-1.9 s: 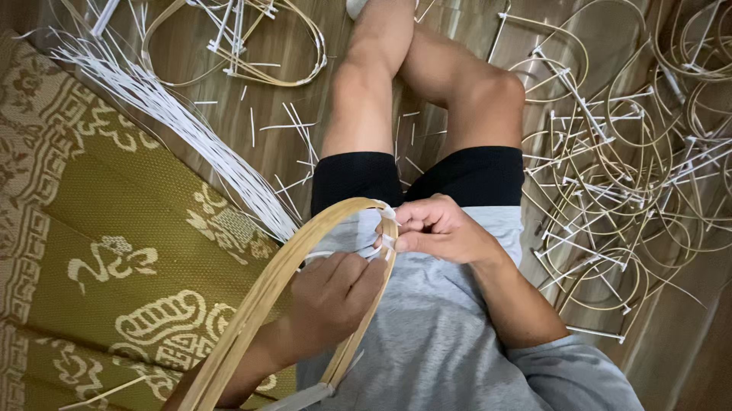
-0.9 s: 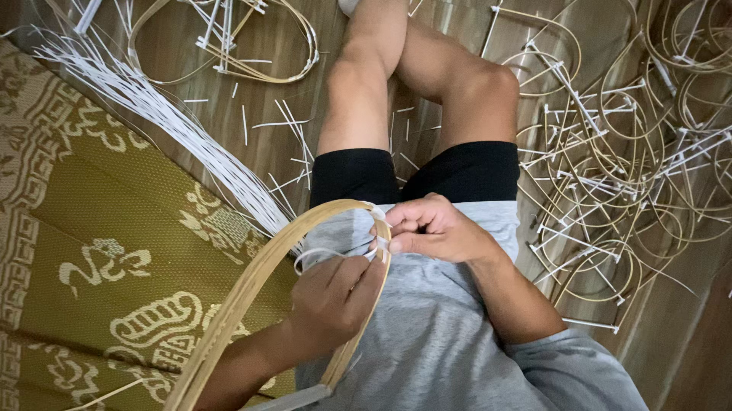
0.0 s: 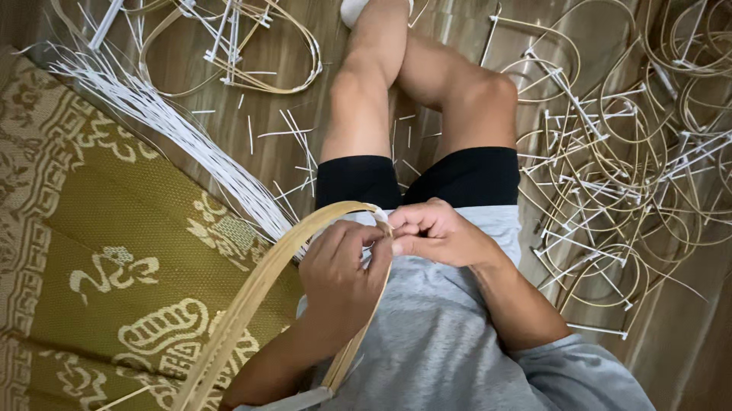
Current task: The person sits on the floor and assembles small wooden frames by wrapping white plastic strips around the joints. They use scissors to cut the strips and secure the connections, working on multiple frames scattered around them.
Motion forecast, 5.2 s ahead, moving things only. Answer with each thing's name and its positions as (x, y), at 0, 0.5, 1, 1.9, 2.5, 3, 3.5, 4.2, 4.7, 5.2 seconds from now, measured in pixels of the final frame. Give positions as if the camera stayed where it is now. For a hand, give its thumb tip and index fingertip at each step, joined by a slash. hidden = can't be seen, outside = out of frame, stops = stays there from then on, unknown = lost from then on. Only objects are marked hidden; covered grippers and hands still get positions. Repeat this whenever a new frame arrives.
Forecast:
U-shaped bamboo frame with white bindings: (311, 225) (303, 233) (347, 276) (345, 260) (294, 256) (129, 181) (192, 175) (201, 206) (228, 223) (193, 207)
black scissors: hidden hidden hidden hidden hidden (513, 240) (519, 242) (327, 304) (319, 290) (453, 239)
white plastic strip: (377, 234) (331, 243) (386, 292) (367, 246) (260, 197) (158, 150) (314, 189) (336, 215) (360, 215) (344, 217)
left hand: (385, 235)/(377, 234) (264, 186)/(268, 195) (383, 237)/(379, 221) (310, 193)/(310, 190) (285, 219)/(298, 212) (186, 195)/(157, 171) (226, 210)/(232, 199) (269, 227)/(241, 219) (290, 237)/(263, 237) (252, 225)/(239, 225)
right hand: (392, 248)/(384, 239) (394, 249)/(373, 219) (397, 255)/(373, 215) (387, 251)/(363, 231) (401, 210)/(385, 173) (505, 251)/(512, 242) (508, 252)/(517, 246) (314, 325)/(324, 335) (303, 305)/(317, 323) (449, 226)/(429, 245)

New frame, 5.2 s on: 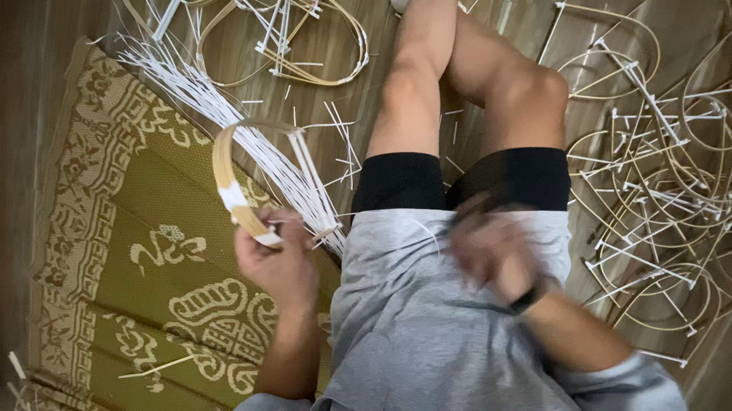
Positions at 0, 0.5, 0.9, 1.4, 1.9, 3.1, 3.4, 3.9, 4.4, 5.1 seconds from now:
U-shaped bamboo frame with white bindings: (232, 194) (227, 184) (193, 187) (145, 215) (240, 233) (236, 218) (242, 220) (240, 218) (240, 220) (251, 224)
black scissors: (492, 245) (581, 184) (576, 200) (567, 202) (559, 204) (384, 328) (355, 295) (357, 292) (377, 279) (384, 267)
white plastic strip: (377, 213) (351, 217) (328, 226) (278, 170) (227, 132) (171, 87) (158, 122) (168, 153) (170, 181) (211, 185)
left hand: (287, 215)/(275, 214) (279, 235)/(274, 234) (256, 237)/(260, 242) (162, 223)/(179, 233) (144, 221)/(161, 234) (119, 216)/(130, 220) (113, 230)/(122, 233) (112, 233)/(120, 239) (115, 238)/(119, 241) (134, 237)/(143, 245)
right hand: (489, 231)/(465, 249) (571, 194)/(580, 206) (569, 186)/(582, 185) (556, 182)/(560, 189) (558, 208)/(572, 205) (363, 349)/(370, 337) (350, 339)/(334, 322) (354, 327)/(340, 317) (372, 311)/(356, 302) (381, 286)/(384, 293)

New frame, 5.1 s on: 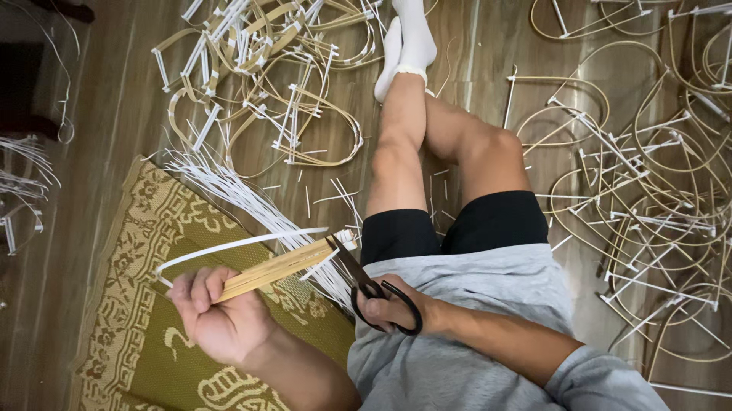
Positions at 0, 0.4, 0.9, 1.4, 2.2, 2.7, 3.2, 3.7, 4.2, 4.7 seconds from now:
U-shaped bamboo frame with white bindings: (261, 274) (265, 282) (228, 292) (231, 262) (338, 219) (394, 267) (407, 222) (397, 239) (395, 248) (399, 246)
black scissors: (371, 290) (441, 249) hidden hidden hidden hidden hidden hidden hidden hidden
white plastic strip: (229, 245) (257, 218) (310, 225) (344, 267) hidden hidden (476, 325) (435, 329) (406, 302) (390, 289)
left hand: (170, 292)/(177, 296) (179, 286)/(185, 287) (230, 271)/(241, 274) (311, 274)/(312, 276) (323, 259)/(312, 231) (373, 249)/(387, 229) (389, 298)/(381, 269) (375, 291)/(383, 296) (367, 301)/(374, 309) (374, 287)/(379, 292)
right hand: (367, 303)/(376, 317) (394, 247)/(404, 253) (592, 143)/(604, 147) (574, 144)/(578, 132) (422, 271)/(414, 275) (453, 288)/(443, 264) (435, 285)/(422, 279) (389, 277)/(378, 268) (419, 297)/(412, 288) (400, 300)/(397, 281)

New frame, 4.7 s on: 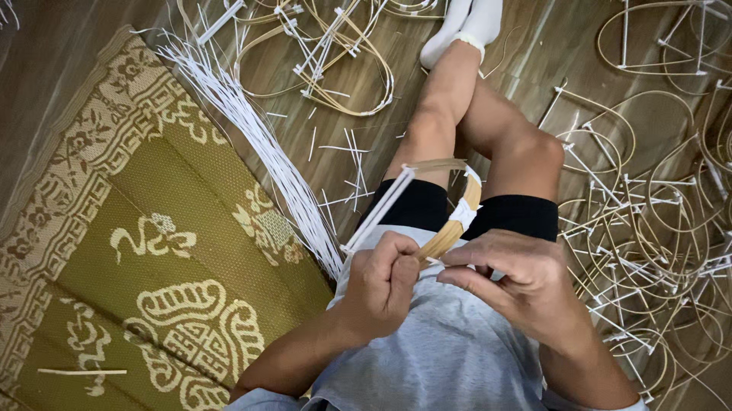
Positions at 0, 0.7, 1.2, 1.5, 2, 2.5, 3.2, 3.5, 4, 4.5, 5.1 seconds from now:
U-shaped bamboo frame with white bindings: (457, 223) (468, 226) (468, 220) (465, 219) (527, 283) (483, 227) (475, 187) (465, 191) (433, 181) (443, 195) (509, 257)
white plastic strip: (437, 263) (442, 265) (441, 260) (439, 258) (449, 242) (390, 209) (439, 285) (437, 266) (448, 258) (419, 243) (431, 232)
left hand: (414, 255)/(413, 260) (420, 254)/(414, 266) (418, 248)/(422, 267) (415, 246)/(418, 266) (470, 287)/(468, 308) (435, 254)/(441, 265) (419, 210)/(419, 232) (409, 216)/(410, 239) (395, 210)/(395, 230) (403, 226)/(403, 245) (455, 272)/(462, 289)
right hand: (443, 276)/(448, 257) (451, 273)/(462, 260) (457, 270)/(456, 262) (458, 271)/(453, 262) (448, 215)/(441, 214) (457, 288)/(466, 237) (447, 301)/(440, 292) (453, 286)/(447, 273) (497, 341)/(461, 307) (424, 261)/(421, 254) (429, 201)/(422, 197)

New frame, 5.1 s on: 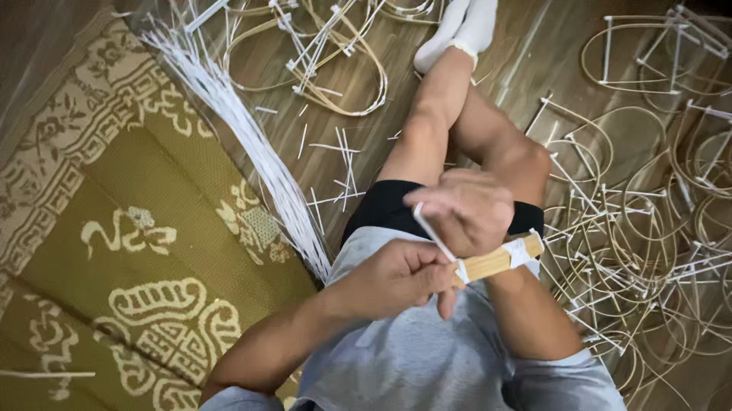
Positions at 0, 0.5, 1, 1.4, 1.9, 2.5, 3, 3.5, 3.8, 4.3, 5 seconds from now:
U-shaped bamboo frame with white bindings: (503, 258) (481, 187) (454, 177) (476, 188) (393, 139) (529, 284) (502, 194) (497, 198) (485, 187) (487, 197) (473, 207)
white plastic strip: (430, 231) (363, 194) (455, 250) (455, 263) (395, 199) (456, 253) (405, 203) (462, 273) (476, 276) (467, 257) (465, 303)
left hand: (450, 271)/(456, 288) (434, 246)/(434, 247) (421, 224)/(414, 226) (432, 242)/(425, 245) (376, 186)/(367, 211) (464, 291)/(457, 312) (449, 247)/(455, 245) (443, 242)/(434, 244) (440, 236)/(429, 237) (448, 255)/(438, 255) (424, 242)/(415, 255)
right hand: (429, 199)/(423, 194) (482, 256)/(498, 216) (473, 270)/(464, 271) (465, 261)/(462, 260) (539, 276)/(524, 252) (450, 231)/(447, 228) (488, 266)/(510, 219) (466, 268)/(462, 262) (475, 308)/(478, 295) (468, 277)/(471, 274) (471, 296)/(464, 266)

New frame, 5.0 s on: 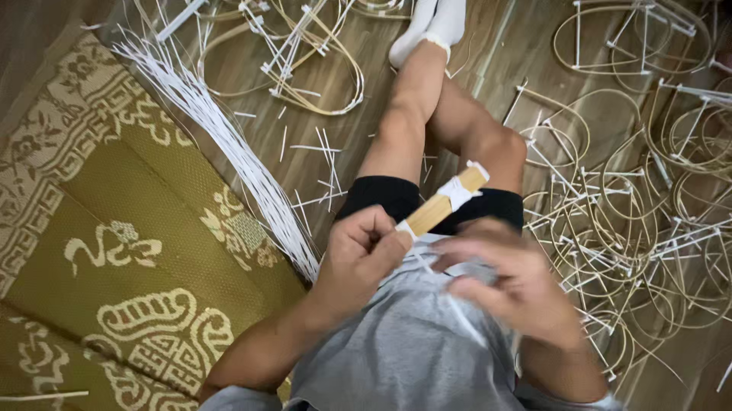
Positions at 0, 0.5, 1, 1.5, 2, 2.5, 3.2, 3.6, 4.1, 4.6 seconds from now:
U-shaped bamboo frame with white bindings: (448, 198) (466, 231) (459, 227) (439, 200) (432, 197) (414, 185) (380, 239) (377, 242) (378, 245) (371, 245)
white plastic strip: (446, 295) (404, 236) (382, 215) (413, 252) (398, 245) (388, 220) (431, 244) (415, 231) stops
left hand: (403, 236)/(394, 250) (416, 261)/(412, 278) (415, 253)/(418, 269) (397, 235)/(407, 249) (390, 230)/(392, 245) (384, 224)/(371, 218) (408, 226)/(418, 252) (410, 232)/(412, 212) (421, 254)/(419, 244) (401, 245)/(400, 236)
right hand: (451, 288)/(443, 258) (393, 216)/(392, 218) (429, 262)/(423, 242) (414, 285)/(410, 272) (414, 261)/(410, 258) (398, 242)/(396, 236) (421, 225)/(412, 208) (427, 235)/(414, 223) stops

